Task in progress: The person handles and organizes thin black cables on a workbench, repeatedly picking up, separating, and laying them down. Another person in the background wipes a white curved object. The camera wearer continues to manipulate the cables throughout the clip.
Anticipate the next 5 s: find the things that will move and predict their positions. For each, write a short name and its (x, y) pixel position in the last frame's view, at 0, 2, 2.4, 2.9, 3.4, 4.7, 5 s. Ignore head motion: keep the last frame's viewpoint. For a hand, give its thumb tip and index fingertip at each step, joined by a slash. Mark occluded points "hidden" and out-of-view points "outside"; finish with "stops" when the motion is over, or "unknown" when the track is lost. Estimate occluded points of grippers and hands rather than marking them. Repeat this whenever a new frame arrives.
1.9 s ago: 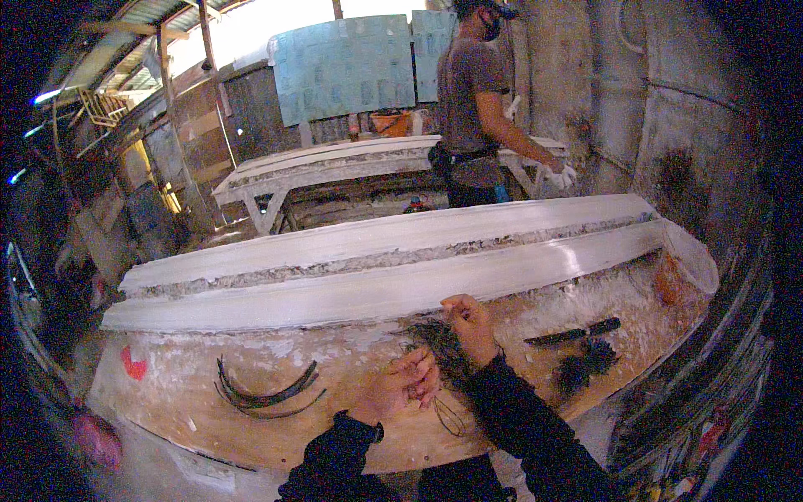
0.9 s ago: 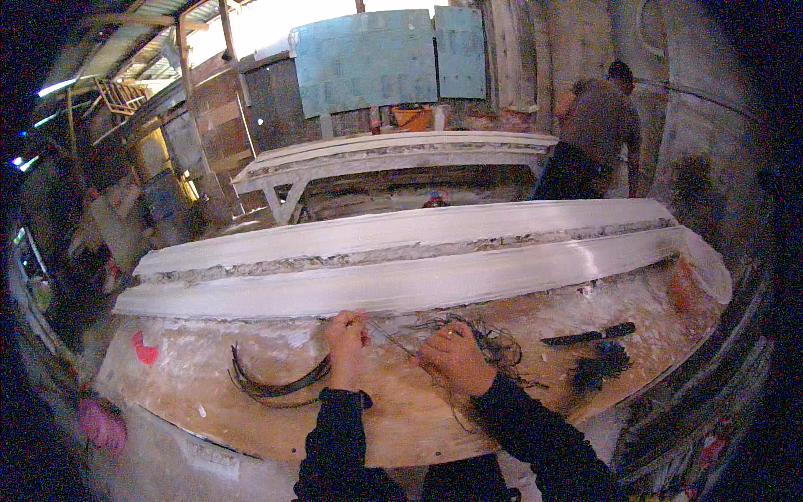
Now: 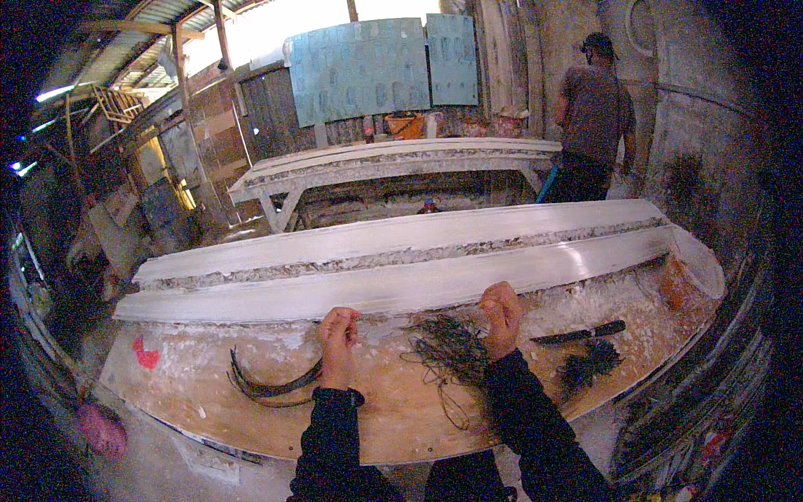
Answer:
flat black plastic strip: hidden (427, 320) (423, 331) (417, 338) stops
left hand: (344, 310)/(355, 317) (424, 354)/(427, 345) (398, 331)/(400, 328) (408, 336)/(413, 336) (409, 337)/(414, 335) (414, 342)/(411, 341) (417, 345)/(413, 342)
right hand: (487, 302)/(486, 310) (428, 331)/(423, 332) (425, 338)/(431, 343) (421, 347)/(425, 353) (421, 346)/(425, 352) (419, 345)/(427, 342) (424, 340)/(428, 339)

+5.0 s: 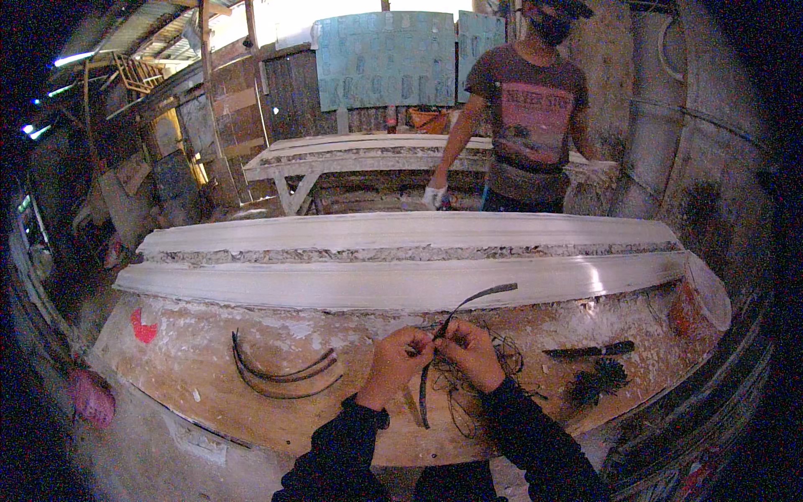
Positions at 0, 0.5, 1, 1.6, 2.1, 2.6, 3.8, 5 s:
left hand: (431, 347)/(427, 343) (428, 340)/(428, 343) (426, 339)/(424, 342) (433, 340)/(428, 341) (433, 341)/(429, 343) (426, 336)/(421, 346) (425, 337)/(424, 334) (421, 343)/(420, 321)

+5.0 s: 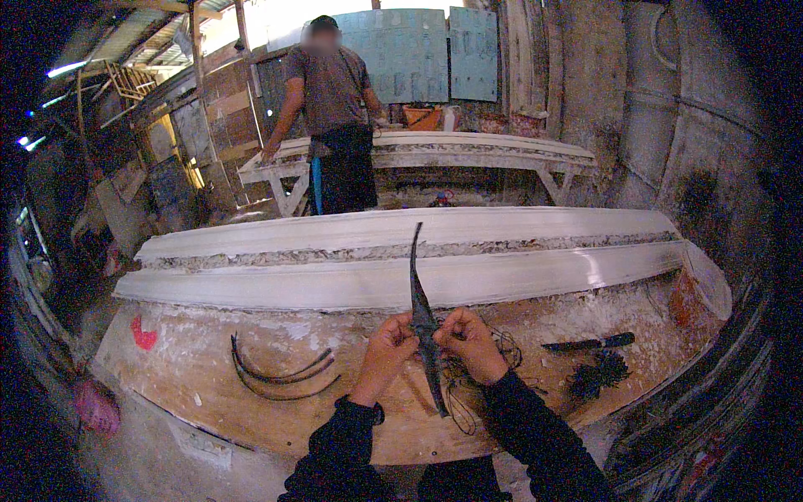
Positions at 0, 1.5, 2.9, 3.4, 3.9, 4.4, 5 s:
flat black plastic strip: (424, 326) (428, 317) (422, 321) (421, 320) (420, 320) (422, 320) (456, 346)
left hand: (418, 341)/(416, 319) (418, 338)/(416, 315) (428, 345)/(421, 315) (427, 343)/(421, 317) (420, 339)/(416, 315) (426, 347)/(421, 317) (437, 397)/(452, 350)
right hand: (435, 340)/(446, 331) (430, 348)/(439, 325) (434, 344)/(444, 320) (437, 340)/(448, 317) (434, 351)/(439, 322) (433, 343)/(438, 320) (464, 307)/(460, 316)

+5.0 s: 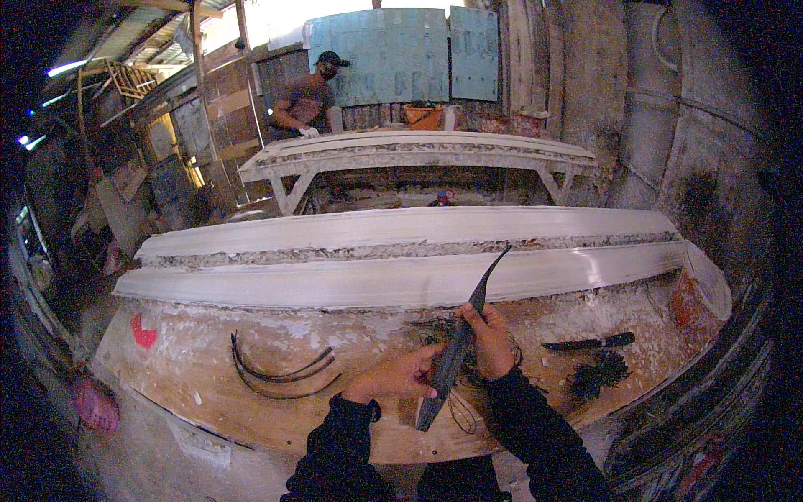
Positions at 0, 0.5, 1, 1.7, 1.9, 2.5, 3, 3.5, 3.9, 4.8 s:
flat black plastic strip: (457, 345) (443, 361) (435, 360) (426, 358) (427, 357) (431, 354) (414, 348) (424, 335) (422, 331) (426, 328)
left hand: (438, 395)/(453, 349) (426, 338)/(426, 326) (418, 331)/(416, 337) (415, 328)/(413, 328) (423, 336)/(418, 327) (414, 336)/(415, 321) (396, 322)/(391, 304) (423, 335)/(415, 312) (415, 332)/(414, 321) (428, 344)/(429, 339)
right hand: (465, 306)/(461, 314) (430, 340)/(433, 347) (432, 338)/(436, 345) (427, 348)/(434, 353) (428, 349)/(436, 354) (430, 342)/(436, 345) (422, 360)/(431, 360) (431, 340)/(439, 346) (432, 339)/(439, 347) (436, 345)/(437, 344)

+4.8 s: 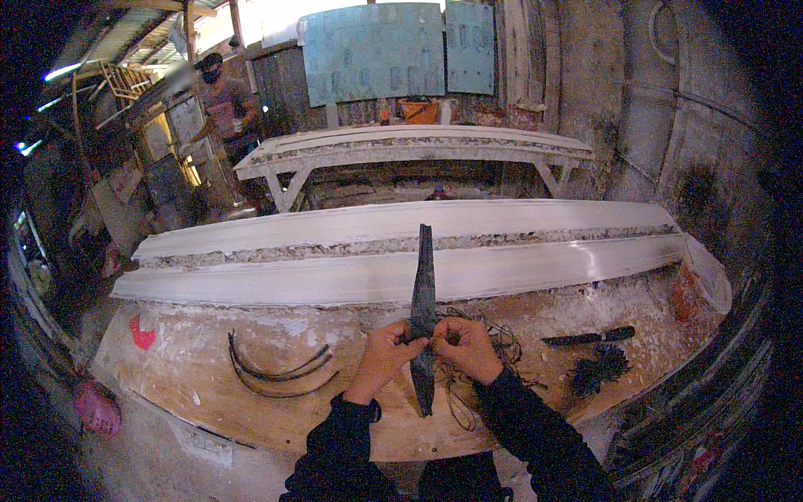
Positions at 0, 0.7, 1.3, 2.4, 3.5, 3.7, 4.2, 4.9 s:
flat black plastic strip: (423, 324) (423, 327) (390, 356) (387, 379) (390, 382) (389, 382) (390, 389) (180, 470)
left hand: (426, 340)/(426, 336) (428, 343)/(429, 335) (384, 345)/(388, 337) (393, 390)/(389, 380) (391, 389)/(392, 391) (387, 388)/(391, 390) (378, 391)/(383, 387) (171, 457)/(173, 450)
right hand: (434, 341)/(435, 340) (436, 338)/(441, 342) (426, 358)/(428, 357) (399, 387)/(395, 384) (402, 391)/(401, 386) (402, 392)/(400, 387) (402, 396)/(405, 392) (414, 386)/(419, 378)

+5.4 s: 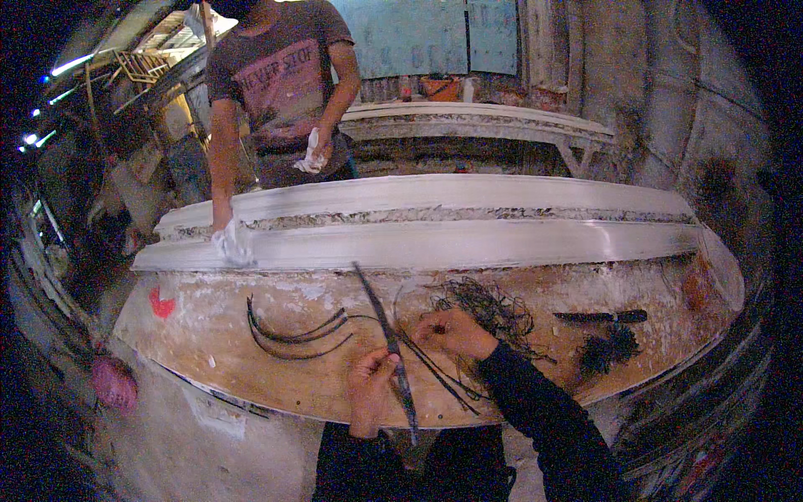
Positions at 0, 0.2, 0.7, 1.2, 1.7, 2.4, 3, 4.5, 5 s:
flat black plastic strip: (393, 351) (400, 350) (408, 364) (409, 362) (330, 406) (368, 369) (371, 343) (380, 335) (393, 332)
left hand: (391, 359)/(392, 354) (398, 360)/(395, 353) (402, 365)/(399, 360) (404, 370)/(405, 364) (231, 410)/(232, 393) (327, 388)/(321, 383) (340, 367)/(337, 357) (377, 364)/(365, 340) (356, 361)/(353, 355)
right hand: (415, 341)/(415, 340) (408, 360)/(411, 358) (412, 362)/(416, 356) (415, 362)/(420, 353) (425, 353)/(433, 347) (423, 325)/(412, 335) (437, 312)/(428, 323) (432, 341)/(431, 345) (447, 309)/(448, 315)

